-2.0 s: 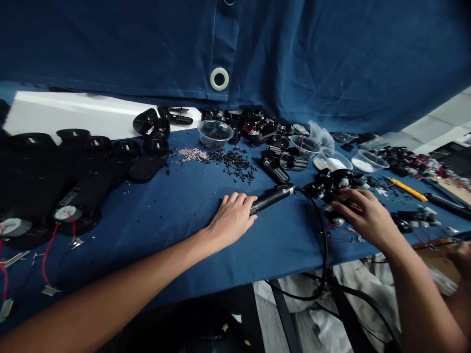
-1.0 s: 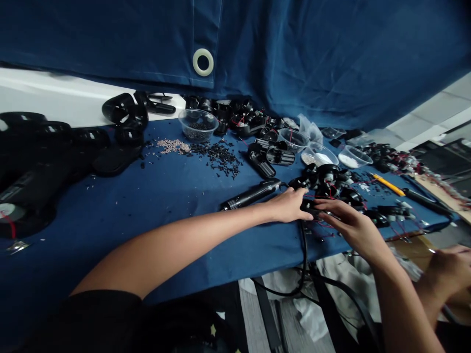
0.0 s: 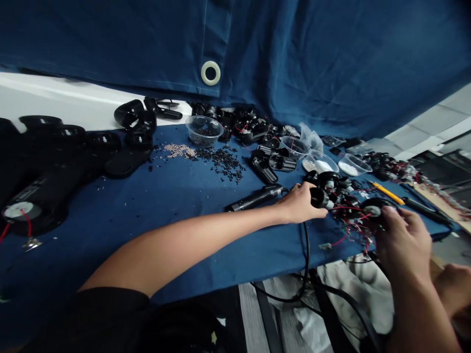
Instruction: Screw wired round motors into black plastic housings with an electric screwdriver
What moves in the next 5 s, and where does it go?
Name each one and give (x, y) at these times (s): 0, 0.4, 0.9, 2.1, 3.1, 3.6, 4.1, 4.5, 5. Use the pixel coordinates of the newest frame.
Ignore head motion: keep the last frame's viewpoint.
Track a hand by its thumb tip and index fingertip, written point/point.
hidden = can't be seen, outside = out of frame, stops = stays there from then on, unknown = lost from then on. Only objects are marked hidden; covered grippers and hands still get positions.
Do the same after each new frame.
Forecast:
wired motor in round black housing: (319, 198) (310, 197) (298, 203) (298, 211) (297, 208) (295, 205) (297, 210) (297, 209) (296, 213)
wired motor in black housing: (374, 210) (385, 213) (356, 226) hidden hidden hidden hidden hidden hidden
left hand: (330, 214)/(316, 189) (322, 205)/(306, 191) (311, 212)/(297, 201) (303, 222)/(296, 202) (302, 219)/(292, 199) (305, 213)/(287, 200) (311, 220)/(293, 202) (309, 219)/(292, 203) (307, 223)/(291, 206)
right hand: (386, 209)/(385, 209) (386, 213)/(398, 207) (365, 220)/(350, 218) unknown

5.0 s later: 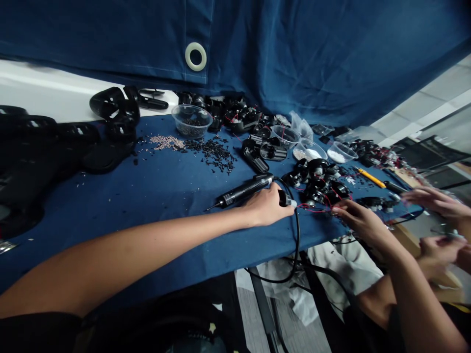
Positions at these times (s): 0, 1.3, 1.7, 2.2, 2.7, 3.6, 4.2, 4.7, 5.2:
wired motor in round black housing: (286, 200) (280, 212) (292, 239) (291, 190) (291, 198) (293, 204) (291, 203) (291, 192) (296, 146)
left hand: (297, 208)/(281, 193) (294, 223)/(278, 210) (306, 246)/(288, 235) (303, 203)/(282, 181) (302, 211)/(284, 190) (306, 217)/(287, 195) (303, 215)/(285, 194) (303, 204)/(283, 183) (313, 158)/(290, 133)
right hand: (332, 209)/(335, 211) (336, 203)/(340, 207) (339, 204)/(339, 209) (334, 206)/(338, 212) (338, 206)/(343, 213) (346, 221)/(334, 217) (332, 222)/(332, 218) (338, 213)/(339, 214) (362, 206)/(362, 202)

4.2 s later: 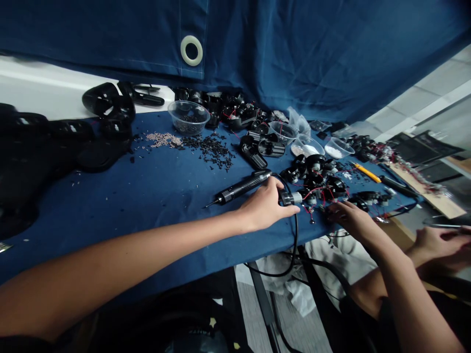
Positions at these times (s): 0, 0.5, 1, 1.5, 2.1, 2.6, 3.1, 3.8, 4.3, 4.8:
wired motor in round black housing: (289, 198) (290, 187) (294, 140) (191, 177) (181, 184) (173, 174) (174, 173) (175, 177) stops
left hand: (301, 210)/(283, 189) (301, 199)/(282, 179) (312, 152)/(289, 127) (201, 184)/(197, 169) (177, 195)/(189, 178) (178, 183)/(175, 163) (178, 183)/(177, 165) (171, 186)/(178, 167) (165, 191)/(176, 167) (165, 191)/(177, 167)
right hand: (329, 216)/(329, 212) (335, 207)/(336, 209) (359, 200)/(358, 196) (248, 177)/(246, 172) (225, 160)/(225, 156) (227, 160)/(229, 160) (203, 159)/(204, 160) (176, 188)/(178, 190) (178, 183)/(175, 184) (175, 184)/(172, 187)

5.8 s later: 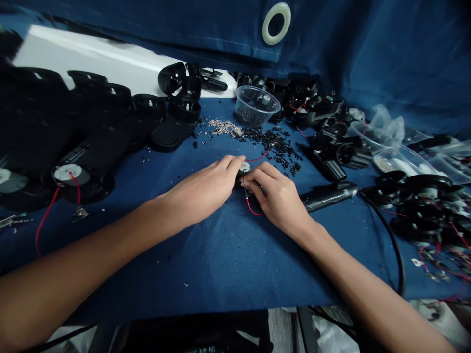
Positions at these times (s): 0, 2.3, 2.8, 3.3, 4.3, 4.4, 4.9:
wired motor in round black housing: (243, 172) (244, 173) (245, 173) (246, 178) (251, 177) (254, 174) (263, 172)
left hand: (225, 180)/(246, 159) (246, 192)/(249, 163) (242, 187)/(254, 164) (243, 194)/(249, 160) (245, 192)/(250, 172) (250, 197)/(256, 183) (259, 185)/(259, 178)

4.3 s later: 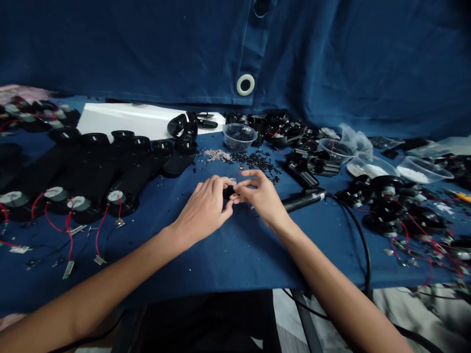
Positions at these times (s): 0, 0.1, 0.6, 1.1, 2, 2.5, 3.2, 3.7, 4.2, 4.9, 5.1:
black corded electric screwdriver: (298, 202) (298, 202) (298, 202) (298, 202) (298, 202) (294, 200) (299, 195) (285, 196) (284, 196) (280, 198) (279, 197)
left hand: (229, 200)/(230, 186) (231, 203)/(234, 193) (235, 193)/(236, 189) (235, 187)/(235, 187) (217, 156)/(218, 157) (214, 157)/(213, 161) (228, 180)/(229, 176) (245, 205)/(243, 207) (243, 208)/(240, 212) (243, 208)/(240, 212) (248, 213)/(245, 204)
right hand: (237, 184)/(245, 174) (236, 184)/(243, 175) (240, 179)/(245, 177) (245, 190)/(238, 184) (251, 203)/(247, 192) (287, 187)/(321, 188) (303, 187)/(302, 194) (288, 188)/(285, 194) (284, 189)/(282, 195) (282, 190)/(277, 197) (281, 191)/(276, 196)

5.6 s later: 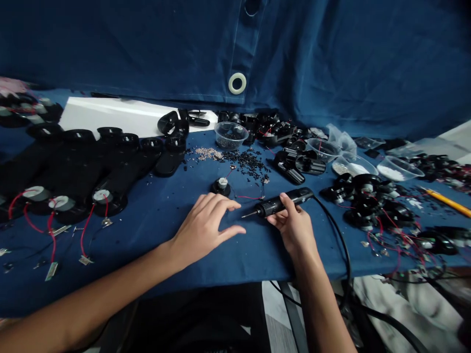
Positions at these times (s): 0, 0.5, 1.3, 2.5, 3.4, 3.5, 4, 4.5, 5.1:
black corded electric screwdriver: (283, 202) (284, 202) (269, 207) (271, 202) (271, 202) (272, 206) (288, 197) (301, 164) (274, 164)
left hand: (242, 229)/(239, 209) (242, 218)/(243, 215) (238, 205)/(234, 194) (220, 190)/(222, 189) (219, 191)/(221, 191) (219, 191)/(222, 191) (222, 197)/(225, 200) stops
right hand: (280, 194)/(281, 203) (283, 194)/(283, 202) (268, 201)/(284, 190) (226, 188)/(223, 188) (274, 181)/(283, 181) (276, 190)/(297, 186) (287, 186)/(290, 191) (323, 153)/(309, 158) (278, 158)/(279, 160)

